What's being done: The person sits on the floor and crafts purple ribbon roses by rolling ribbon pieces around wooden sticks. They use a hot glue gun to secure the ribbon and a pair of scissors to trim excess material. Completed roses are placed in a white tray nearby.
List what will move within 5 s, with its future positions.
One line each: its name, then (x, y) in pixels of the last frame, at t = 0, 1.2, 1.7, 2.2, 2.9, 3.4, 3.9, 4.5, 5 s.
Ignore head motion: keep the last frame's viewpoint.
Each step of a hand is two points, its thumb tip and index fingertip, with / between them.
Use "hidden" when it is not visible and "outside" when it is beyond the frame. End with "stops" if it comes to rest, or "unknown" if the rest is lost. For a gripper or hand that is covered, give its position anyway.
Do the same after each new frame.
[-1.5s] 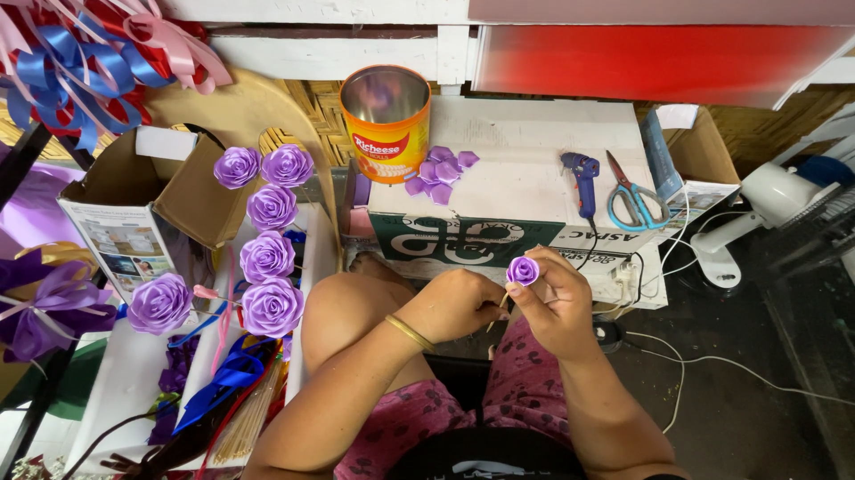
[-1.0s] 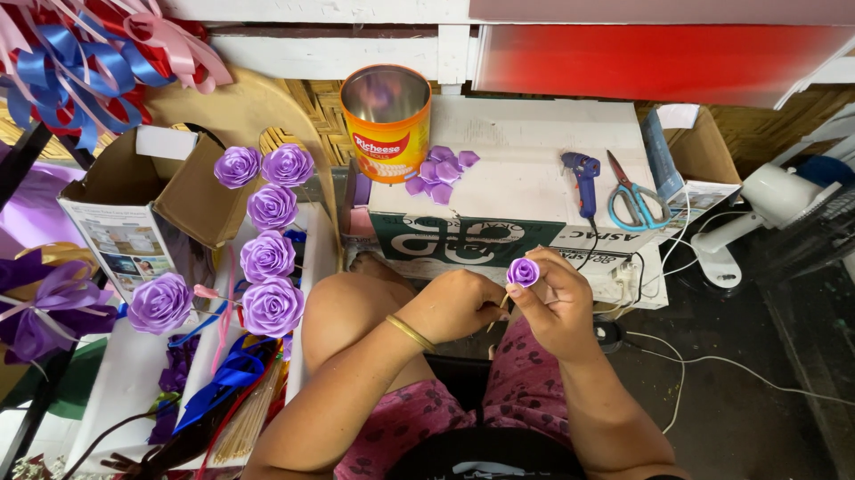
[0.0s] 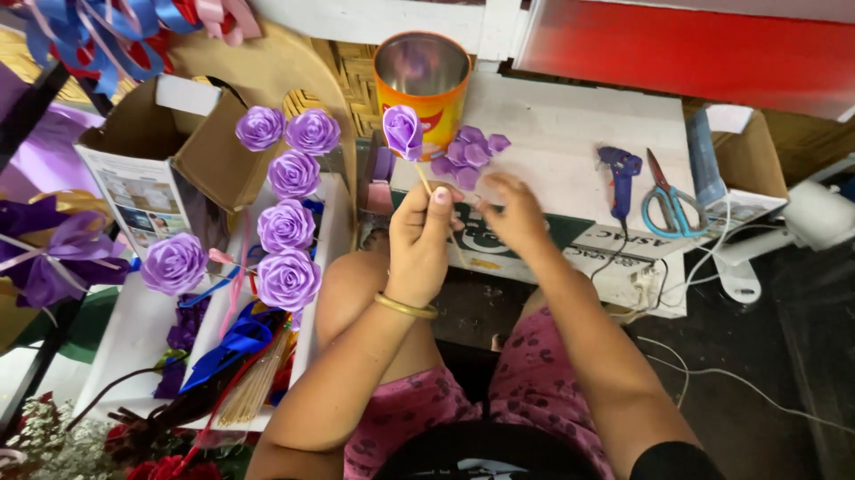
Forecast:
purple ribbon rosebud on wooden stick: (403, 135) (479, 156) (495, 161) (497, 149) (505, 153) (504, 155) (502, 155) (526, 185) (560, 195)
purple ribbon petal: hidden (519, 209) (528, 214) (519, 202) (523, 207) (521, 208) (521, 208) (534, 243) (552, 247)
blue hot glue gun: (621, 175) (621, 175) (619, 166) (649, 249) (617, 261) (635, 256) (656, 217) (623, 167) (633, 178)
left hand: (444, 191)/(463, 204) (506, 220)/(506, 213) (512, 223)/(516, 213) (503, 214)/(509, 204) (506, 215)/(511, 207) (504, 215)/(510, 207) (503, 217)/(509, 208) (511, 251)/(516, 246) (515, 239)/(530, 226)
right hand: (480, 204)/(484, 178) (580, 210)/(576, 202) (605, 178)/(612, 186) (625, 268)/(617, 262) (604, 276)/(609, 275) (619, 270)/(625, 277) (635, 230)/(637, 227) (621, 166)/(658, 160) (560, 243)/(557, 238)

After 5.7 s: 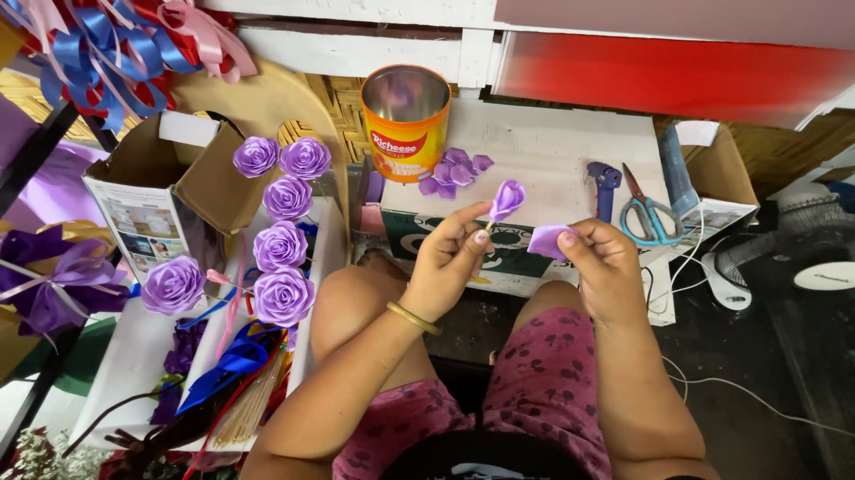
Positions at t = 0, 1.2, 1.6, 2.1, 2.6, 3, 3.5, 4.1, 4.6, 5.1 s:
purple ribbon rosebud on wooden stick: (506, 201) (510, 214) (510, 212) (516, 219) (521, 217) (521, 214) (507, 223) stops
purple ribbon petal: (549, 241) (531, 218) (532, 218) (533, 221) (530, 221) hidden hidden hidden hidden hidden
left hand: (481, 234)/(490, 204) (490, 244)/(499, 217) (489, 242)/(499, 218) (496, 244)/(500, 218) (498, 241)/(500, 217) (497, 241)/(500, 216) (487, 237)/(491, 222) (491, 237)/(493, 225) (488, 236)/(485, 228) (492, 237)/(493, 237)
right hand: (559, 233)/(557, 240) (533, 206)/(529, 215) (541, 224)/(525, 219) (537, 237)/(523, 239) (529, 234)/(513, 234) (519, 235)/(506, 231) (504, 239)/(495, 231) (498, 246)/(492, 240) stops

